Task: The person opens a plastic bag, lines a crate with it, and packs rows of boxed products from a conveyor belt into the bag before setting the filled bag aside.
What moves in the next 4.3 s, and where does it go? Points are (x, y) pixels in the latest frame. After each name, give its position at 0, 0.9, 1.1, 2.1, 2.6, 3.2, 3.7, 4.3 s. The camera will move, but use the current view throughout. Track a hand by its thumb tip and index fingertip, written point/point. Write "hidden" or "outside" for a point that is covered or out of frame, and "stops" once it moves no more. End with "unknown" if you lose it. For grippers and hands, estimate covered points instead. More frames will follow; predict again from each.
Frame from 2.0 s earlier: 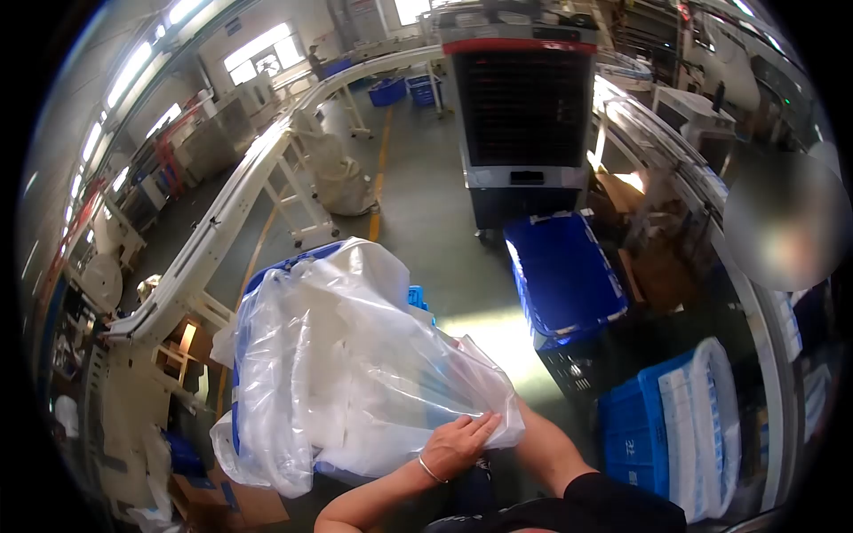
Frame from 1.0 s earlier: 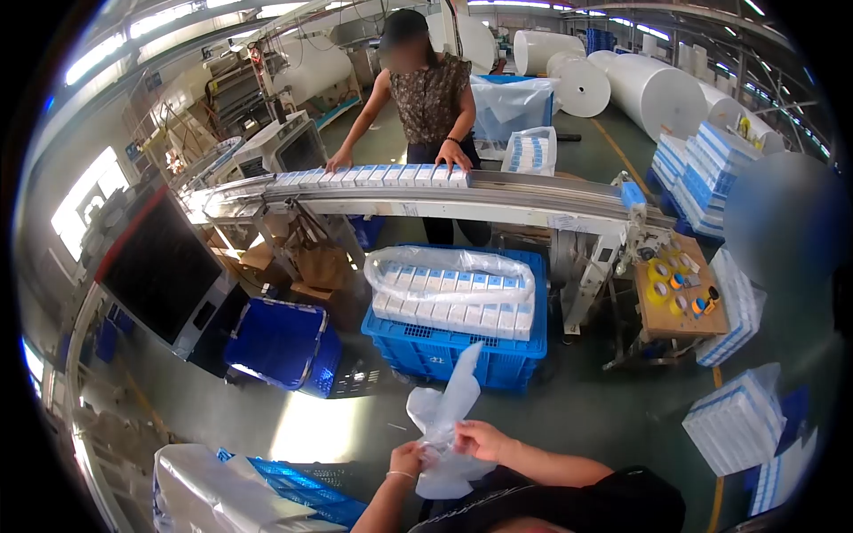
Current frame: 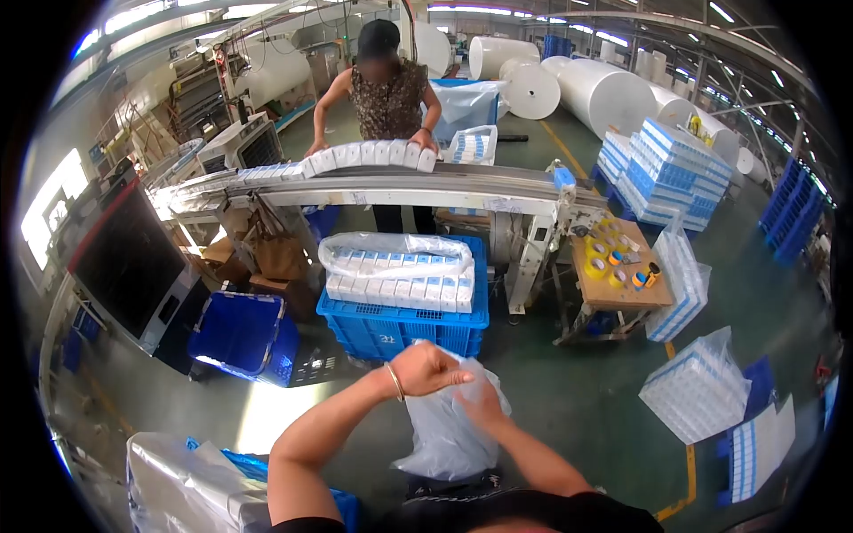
large clear plastic bag: (450, 420) (457, 405) (502, 353) (500, 449) (545, 449) (562, 457) (563, 417) (538, 433)
left hand: (451, 358)/(436, 360) (351, 397)/(351, 396) (356, 325)/(333, 303) (392, 437)/(392, 427) (387, 416)/(386, 409) (475, 448)/(459, 433) (432, 360)/(427, 357) (412, 460)/(417, 450)
right hand: (460, 390)/(475, 365) (579, 380)/(578, 392) (629, 312)/(637, 307) (628, 419)/(631, 415) (665, 424)/(677, 414) (692, 426)/(693, 429) (685, 398)/(685, 398) (645, 460)/(650, 460)

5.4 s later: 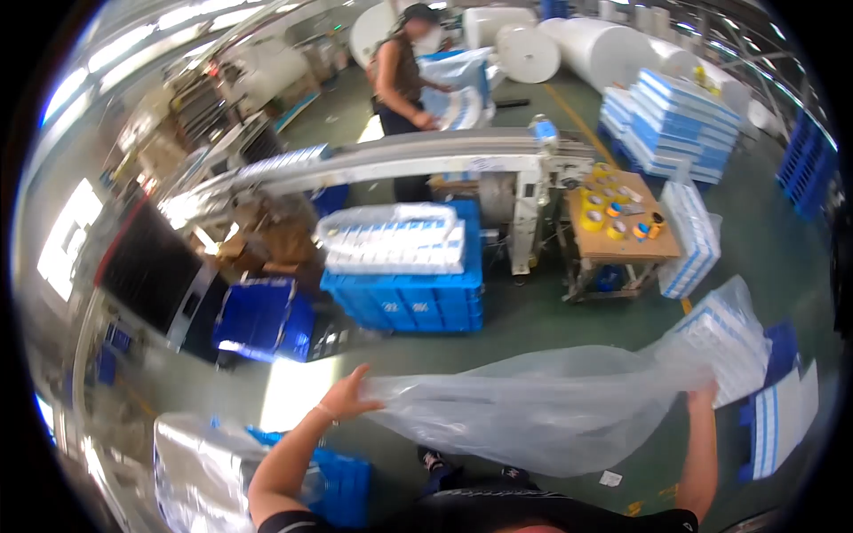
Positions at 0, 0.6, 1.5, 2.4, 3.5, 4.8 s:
large clear plastic bag: (540, 406) (555, 421) (542, 414) (490, 403) (545, 438) (486, 398)
left hand: (369, 393)/(366, 372) (390, 410)/(404, 428) (412, 423)/(420, 444) (315, 370)/(320, 369) (373, 434)/(399, 452) (317, 383)/(294, 353)
right hand: (704, 375)/(702, 371) (731, 392)/(737, 385) (715, 377)/(723, 370) (660, 396)/(666, 381) (715, 392)/(720, 392) (654, 389)/(646, 380)

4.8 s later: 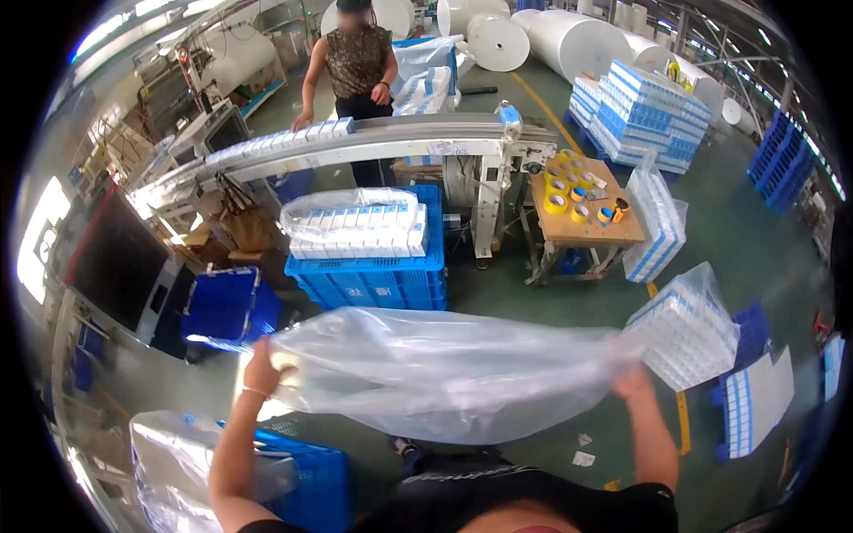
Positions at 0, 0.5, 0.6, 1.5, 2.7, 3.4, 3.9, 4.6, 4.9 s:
large clear plastic bag: (450, 373) (495, 370) (519, 389) (536, 376) (488, 357) (494, 410) (354, 412) (349, 357) (233, 399)
left hand: (284, 365)/(260, 336) (334, 390)/(351, 389) (339, 435)/(352, 444) (353, 456)/(370, 452) (303, 379)/(299, 328) (314, 457)/(351, 451) (155, 344)/(155, 336) (220, 389)/(217, 351) (140, 413)/(146, 414)
right hand: (619, 364)/(610, 355) (683, 304)/(690, 300) (703, 311)/(707, 310) (706, 304)/(712, 296) (666, 314)/(668, 314) (693, 305)/(698, 301) (539, 464)/(524, 451) (578, 292)/(581, 286) (393, 392)/(390, 390)

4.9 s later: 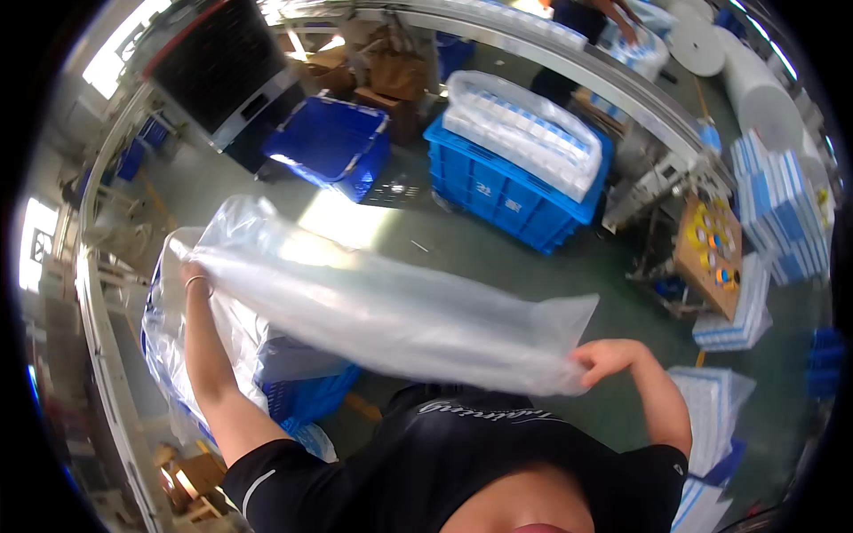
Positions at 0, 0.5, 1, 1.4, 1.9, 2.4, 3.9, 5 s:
large clear plastic bag: (386, 309) (426, 240) (140, 220) (153, 303) hidden hidden (226, 132) hidden
left hand: (188, 247)/(196, 249) (263, 294)/(254, 336) (176, 369)/(177, 375) (189, 340)/(186, 354) (297, 122)/(291, 114) (437, 98)/(429, 104) (456, 66)/(448, 66) (475, 81)/(480, 74)
right hand: (581, 373)/(573, 365) (633, 151)/(634, 151) (188, 92)/(183, 98) (192, 219)/(191, 213) (511, 186)/(514, 191) (568, 150)/(580, 159) (525, 104)/(534, 101) (534, 101)/(540, 103)

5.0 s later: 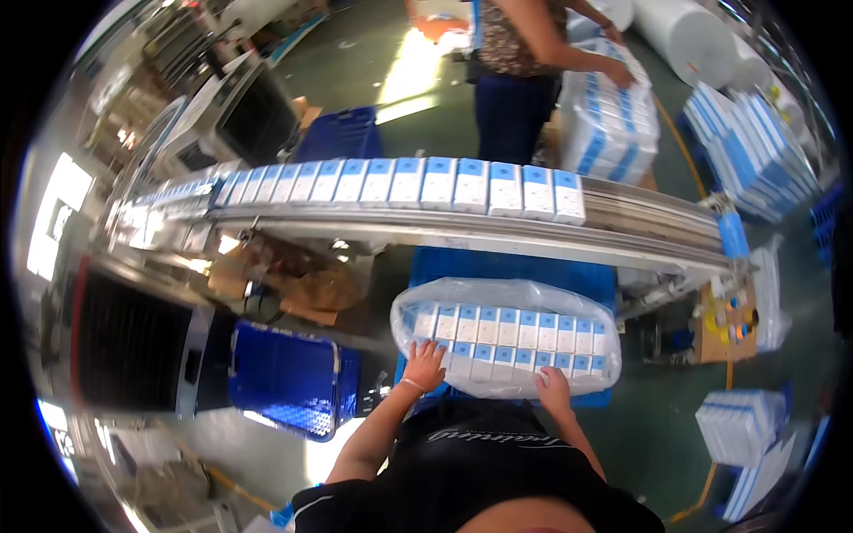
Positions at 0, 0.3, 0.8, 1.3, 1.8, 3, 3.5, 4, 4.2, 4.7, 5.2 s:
left hand: (440, 370)/(440, 347) (446, 355)/(444, 336) (440, 352)/(435, 337) (446, 350)/(442, 336) (452, 352)/(448, 338) (449, 351)/(445, 339) (451, 356)/(448, 344) (454, 358)/(451, 346) (454, 360)/(451, 348) stops
right hand: (537, 378)/(543, 372) (539, 376)/(545, 370) (523, 365)/(526, 359) (524, 360)/(527, 353) (523, 362)/(526, 356) (512, 370)/(515, 362) (513, 372)/(517, 365) (514, 375)/(518, 369) (514, 377)/(518, 370) (513, 382)/(518, 375) (511, 384)/(516, 377)

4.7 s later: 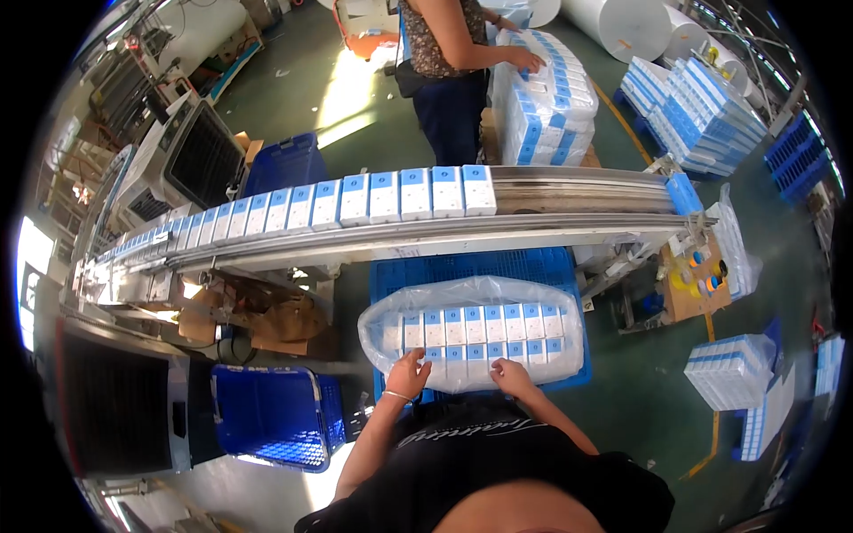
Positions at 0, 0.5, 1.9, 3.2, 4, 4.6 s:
row of blue and white boxes: hidden hidden (333, 199) (459, 187) (485, 333) (484, 350)
left hand: (429, 364)/(424, 353) (428, 367)/(423, 355) (240, 210)/(218, 220) (375, 204)/(352, 183) (419, 343)/(398, 317) (383, 358)/(366, 342)
right hand: (491, 372)/(495, 365) (490, 375)/(494, 368) (475, 240)/(474, 232) (540, 194)/(558, 180) (552, 349)/(567, 333) (580, 342)/(592, 326)

